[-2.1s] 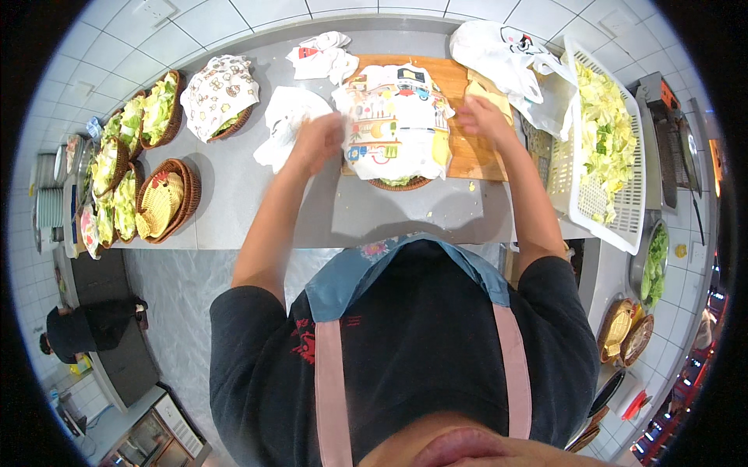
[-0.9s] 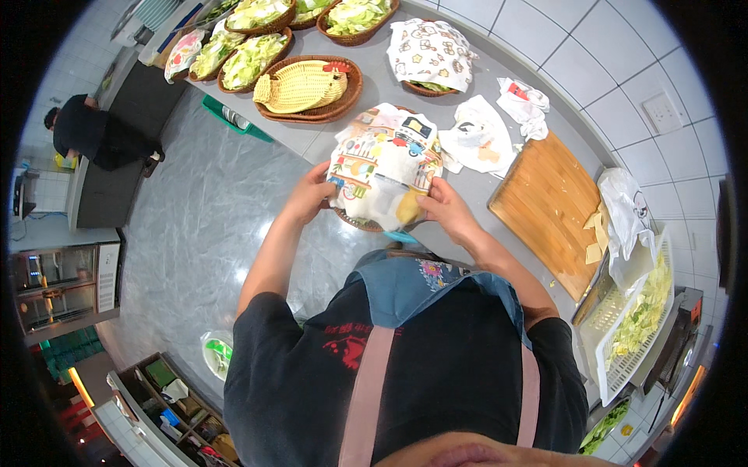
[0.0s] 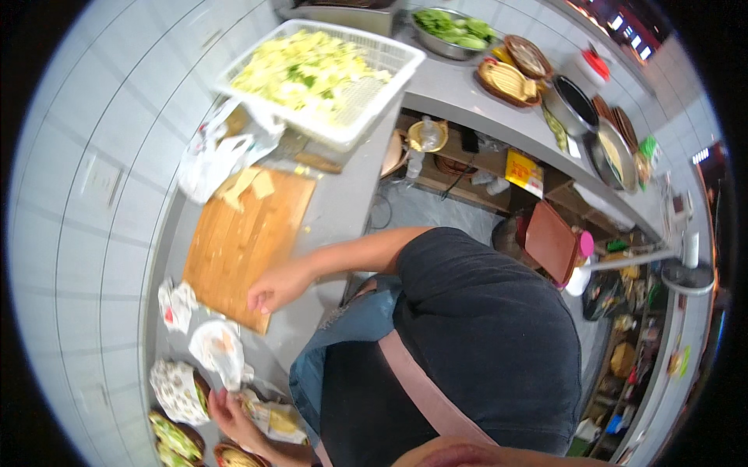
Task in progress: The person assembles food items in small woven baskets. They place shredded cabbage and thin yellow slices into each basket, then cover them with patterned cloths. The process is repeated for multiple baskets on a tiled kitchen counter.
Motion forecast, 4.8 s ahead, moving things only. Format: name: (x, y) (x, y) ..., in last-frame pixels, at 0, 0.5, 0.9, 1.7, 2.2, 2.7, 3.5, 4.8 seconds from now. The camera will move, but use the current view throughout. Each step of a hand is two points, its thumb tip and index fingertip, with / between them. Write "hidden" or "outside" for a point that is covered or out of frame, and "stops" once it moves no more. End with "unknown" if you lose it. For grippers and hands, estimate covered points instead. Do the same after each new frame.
brown oval wicker basket with mushrooms: (528, 56) (528, 56) (528, 56) (522, 60) (505, 28) (361, 55) (260, 236) (262, 250)
left hand: (227, 398)/(211, 390) (250, 259)/(247, 263) (248, 264)/(245, 268) (253, 266)/(251, 272) (260, 256)/(257, 262) (265, 263)/(260, 260) (266, 268)/(254, 262) (257, 290)/(248, 282)
right hand: (264, 312)/(254, 309) (451, 93)/(448, 86) (505, 74)/(510, 72) (534, 76)/(532, 77) (531, 48)/(528, 52) (434, 46)/(424, 50) (325, 230)/(322, 231) (305, 111)/(302, 82)

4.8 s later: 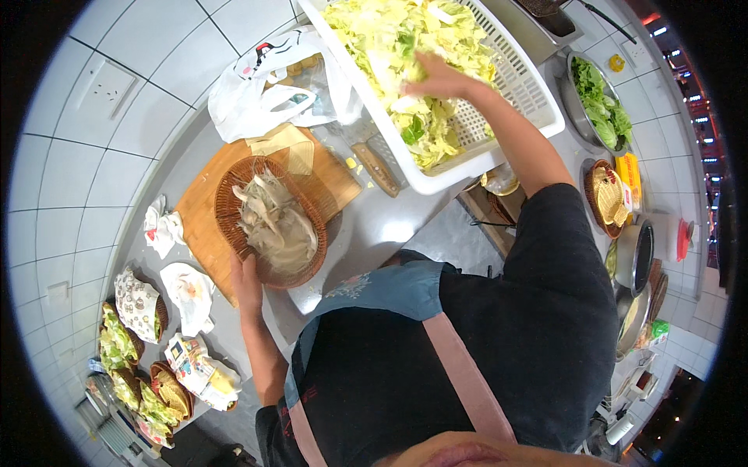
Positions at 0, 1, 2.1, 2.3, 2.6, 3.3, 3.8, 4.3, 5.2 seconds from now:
handful of cabbage leaves: hidden (427, 107) (268, 192) (267, 206) (268, 223) (276, 220) (266, 227) (263, 219) (267, 223)
left hand: (249, 257)/(244, 240) (251, 255)/(249, 242) (201, 237)/(194, 208) (234, 210)/(216, 190) (236, 205)/(221, 187) (242, 213)/(218, 194) (238, 216)/(216, 196) (247, 212)/(226, 193) (204, 235)/(197, 216)
right hand: (400, 94)/(416, 51) (428, 143)/(405, 96) (271, 215)/(267, 185) (266, 239)/(260, 186) (269, 247)/(249, 188) (295, 175)/(283, 167) (274, 238)/(268, 210) (269, 227)/(257, 205) (409, 155)/(385, 118)

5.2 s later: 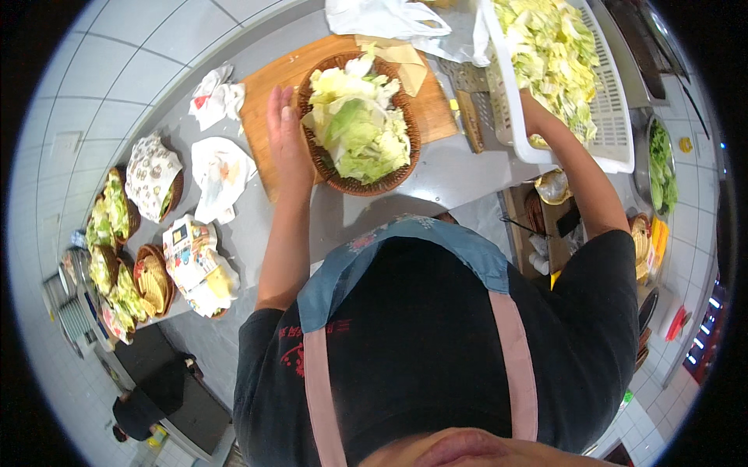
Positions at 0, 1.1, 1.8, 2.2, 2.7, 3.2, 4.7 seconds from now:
small handful of cabbage leaves: hidden hidden hidden hidden (549, 62) (353, 106) (352, 110)
left hand: (284, 106)/(276, 89) (337, 119)/(315, 90) (310, 109)/(292, 79) (278, 107)/(268, 85) (293, 102)/(283, 78) (335, 105)/(310, 76) (302, 98)/(283, 78)
right hand: (500, 125)/(490, 83) (379, 126)/(350, 96) (456, 46)/(467, 15) (508, 108)/(508, 77) (538, 64)/(535, 53) (365, 135)/(337, 91) (382, 57)/(371, 44)

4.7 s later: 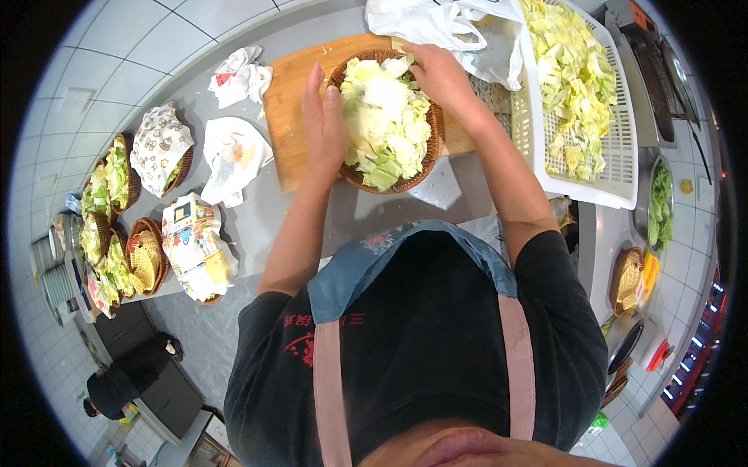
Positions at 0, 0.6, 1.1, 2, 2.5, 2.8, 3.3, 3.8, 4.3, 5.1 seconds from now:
bunch of large pale cabbage leaves: hidden hidden hidden hidden hidden (555, 111) (592, 115) (447, 124) (392, 117) (386, 108)
left hand: (336, 91)/(318, 67) (347, 96)/(338, 72) (343, 98)/(336, 76) (368, 58)/(360, 43) (345, 55)/(347, 46) (311, 58)/(325, 54) (310, 82)/(322, 72) (329, 105)/(334, 80) (391, 134)/(360, 84) (387, 141)/(348, 84)
right hand: (417, 64)/(407, 50) (407, 57)/(405, 53) (402, 78)/(393, 69) (579, 98)/(582, 98) (558, 122)/(560, 116) (551, 117)/(560, 109) (596, 112)/(593, 110) (443, 127)/(434, 108) (426, 147)/(418, 129) (376, 57)/(370, 47)

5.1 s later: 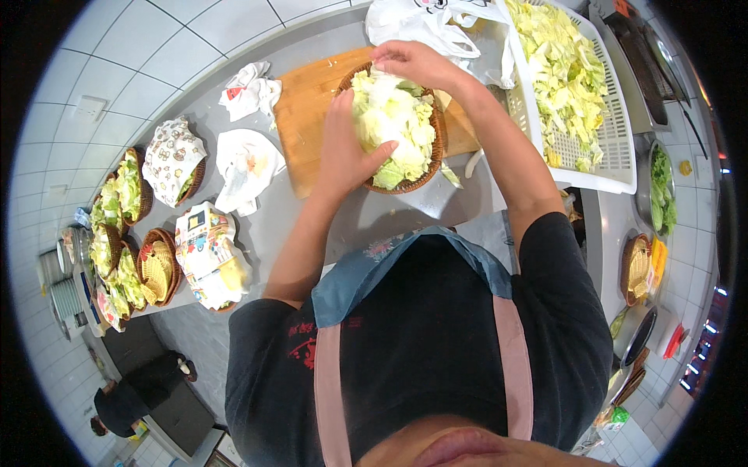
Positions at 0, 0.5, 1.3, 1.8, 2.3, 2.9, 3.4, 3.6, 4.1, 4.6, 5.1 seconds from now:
brown oval wicker basket with mushrooms: (390, 128) (390, 128) (390, 128) (390, 128) (390, 128) (390, 128) (388, 127) (370, 124) (363, 120) stops
small green cabbage scrap: (450, 175) (450, 175) (450, 175) (450, 175) (450, 175) (450, 175) (461, 165) (471, 142) hidden hidden hidden
left hand: (394, 144)/(355, 92) (398, 139)/(368, 90) (372, 87)/(367, 64) (368, 84)/(384, 75) (369, 80)/(379, 72) (321, 133)/(324, 125) (340, 142)/(338, 129) (326, 141)/(323, 130) (363, 111)/(334, 81) (361, 111)/(340, 84) (356, 111)/(341, 83)
right hand: (379, 67)/(372, 58) (397, 76)/(391, 69) (413, 72)/(406, 64) (433, 87)/(425, 76) (413, 92)/(408, 83) (451, 188)/(462, 166) (470, 172)/(472, 168) (470, 158)/(474, 156) (376, 102)/(386, 88) (387, 75)/(385, 65) (365, 96)/(368, 95)

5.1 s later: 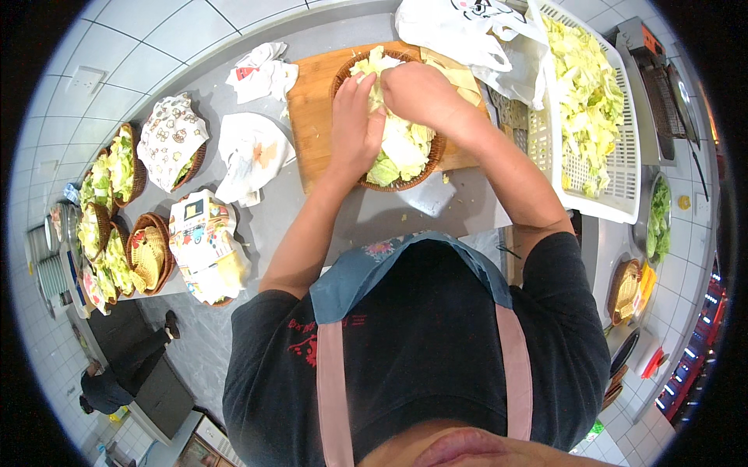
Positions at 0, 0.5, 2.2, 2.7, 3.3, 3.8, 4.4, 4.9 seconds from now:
left hand: (381, 109)/(370, 77) (355, 91)/(340, 65) (384, 103)/(363, 74) (326, 99)/(318, 77) (392, 108)/(374, 76) (363, 155)/(352, 135) (362, 162)/(364, 151) (381, 133)/(386, 113)
right hand: (392, 93)/(394, 93) (431, 60)/(427, 54) (417, 89)/(412, 82) (432, 81)/(425, 73) (401, 107)/(399, 81) (424, 170)/(424, 155) (410, 160)/(409, 147) (552, 170)/(558, 133)

